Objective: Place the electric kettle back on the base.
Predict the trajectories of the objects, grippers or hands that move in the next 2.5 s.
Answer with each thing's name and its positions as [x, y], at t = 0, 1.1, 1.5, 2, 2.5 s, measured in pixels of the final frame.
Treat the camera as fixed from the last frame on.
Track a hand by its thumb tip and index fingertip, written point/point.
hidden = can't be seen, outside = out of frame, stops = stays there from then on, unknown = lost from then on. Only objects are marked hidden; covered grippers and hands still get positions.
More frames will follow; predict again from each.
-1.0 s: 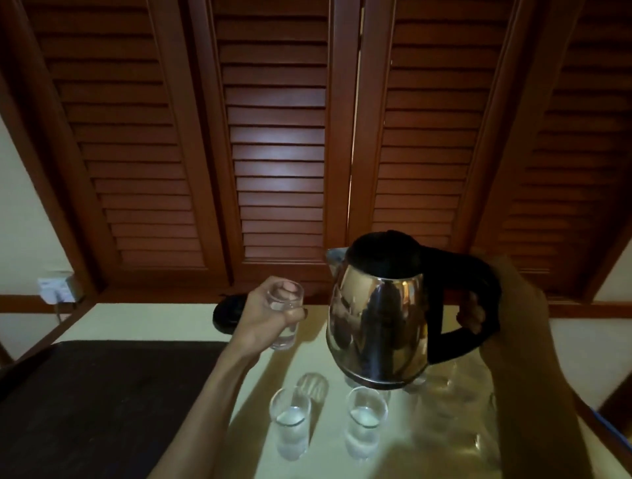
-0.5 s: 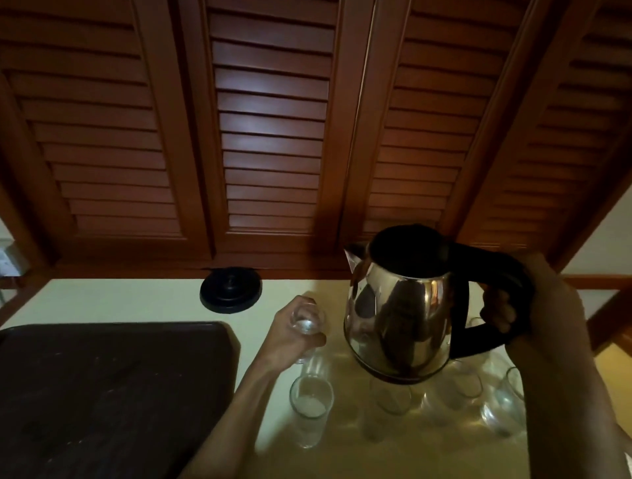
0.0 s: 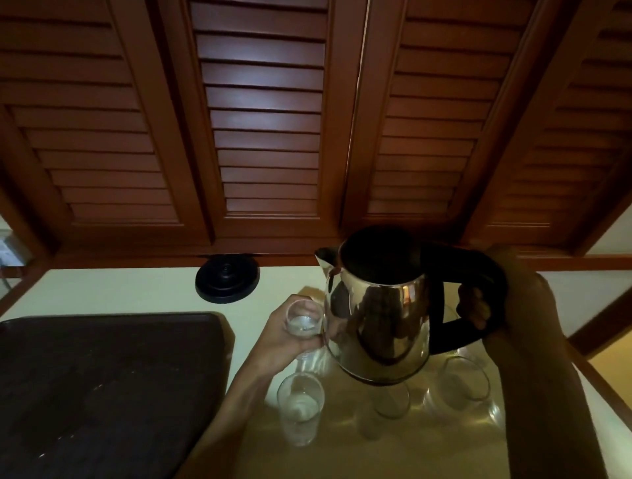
stainless steel electric kettle: [383, 306] [230, 228] [214, 229] [216, 241] [216, 247]
left hand: [327, 348]/[317, 313] [196, 150]/[206, 167] [182, 186]/[193, 196] [188, 198]/[197, 207] [188, 204]/[186, 201]
right hand: [481, 246]/[480, 284] [272, 162]/[281, 199] [254, 186]/[256, 210] [261, 198]/[265, 229] [266, 211]/[260, 230]

